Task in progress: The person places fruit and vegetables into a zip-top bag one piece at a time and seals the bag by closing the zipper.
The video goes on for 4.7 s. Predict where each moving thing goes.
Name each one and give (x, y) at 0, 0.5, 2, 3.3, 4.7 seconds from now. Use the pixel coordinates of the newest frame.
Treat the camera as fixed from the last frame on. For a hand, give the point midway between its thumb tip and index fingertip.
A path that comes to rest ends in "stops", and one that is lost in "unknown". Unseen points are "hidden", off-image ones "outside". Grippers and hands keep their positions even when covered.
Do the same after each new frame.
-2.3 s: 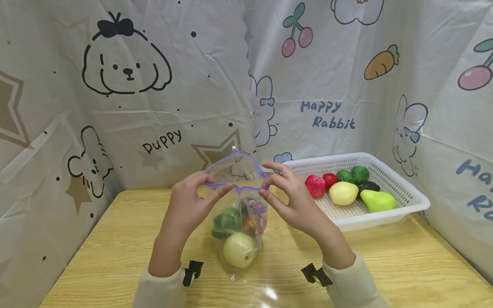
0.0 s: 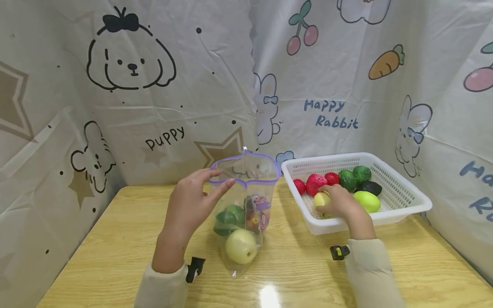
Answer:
pale yellow round pear: (325, 202) (322, 204) (315, 191) (278, 167) (241, 214)
right hand: (309, 198) (307, 200) (301, 186) (274, 163) (262, 171)

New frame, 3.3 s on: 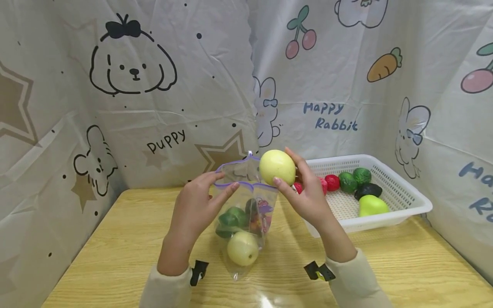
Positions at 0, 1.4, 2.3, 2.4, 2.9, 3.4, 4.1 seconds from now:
pale yellow round pear: (277, 169) (241, 215) stops
bright green pear: (373, 206) (373, 206) (373, 206) (373, 206) hidden hidden (338, 209)
right hand: (273, 165) (261, 173) (270, 178) (279, 176) (334, 185) (348, 193) (323, 198)

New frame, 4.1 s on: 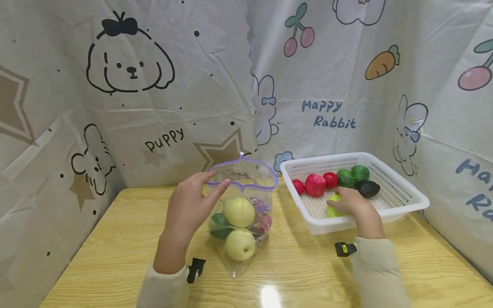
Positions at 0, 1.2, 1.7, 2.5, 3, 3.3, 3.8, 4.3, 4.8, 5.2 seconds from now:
bright green pear: (337, 206) (322, 191) (320, 166) (273, 167) (268, 168) (259, 171) (247, 186) stops
right hand: (322, 196) (312, 183) (310, 160) (266, 168) (262, 171) (264, 170) (263, 175) (263, 182) (254, 187) (250, 190)

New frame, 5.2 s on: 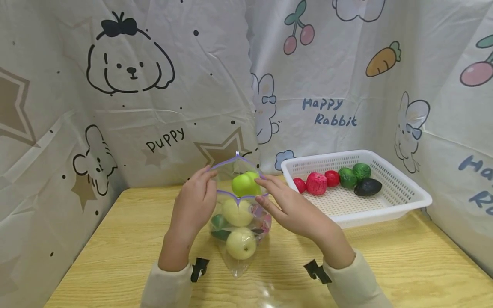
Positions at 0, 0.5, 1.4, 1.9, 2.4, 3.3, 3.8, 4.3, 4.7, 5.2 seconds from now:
large red pomegranate: (317, 183) (317, 183) (317, 183) (317, 183) (312, 185) (313, 181) (312, 182) (304, 164) (296, 148) (263, 137)
right hand: (251, 189) (286, 169) (303, 193) (305, 176) (303, 181) stops

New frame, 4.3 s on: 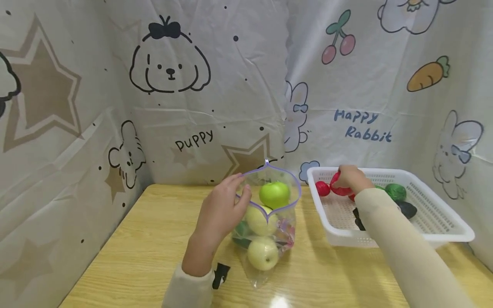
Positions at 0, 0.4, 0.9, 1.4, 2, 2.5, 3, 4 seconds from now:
large red pomegranate: (334, 177) (329, 159) (300, 148) (277, 185) (269, 230) stops
small red fruit: (322, 188) (322, 188) (322, 188) (322, 188) (322, 188) (322, 188) (322, 188) (342, 218)

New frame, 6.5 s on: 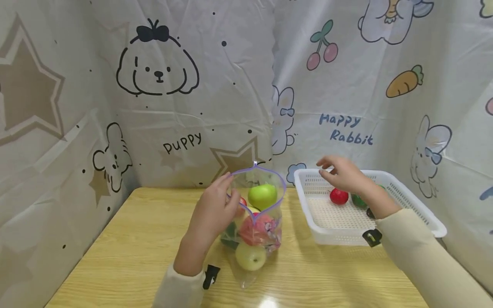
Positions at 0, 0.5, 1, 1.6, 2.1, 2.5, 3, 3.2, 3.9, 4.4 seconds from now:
clear zip-top bag with purple zipper: (253, 222) (251, 223) (251, 224) (252, 224) (254, 225) (253, 226) (255, 232) (255, 233) (256, 230) (257, 229)
small red fruit: (339, 196) (339, 196) (335, 196) (331, 196) (315, 166) (284, 166) (267, 175) (263, 190) (248, 202) (248, 202)

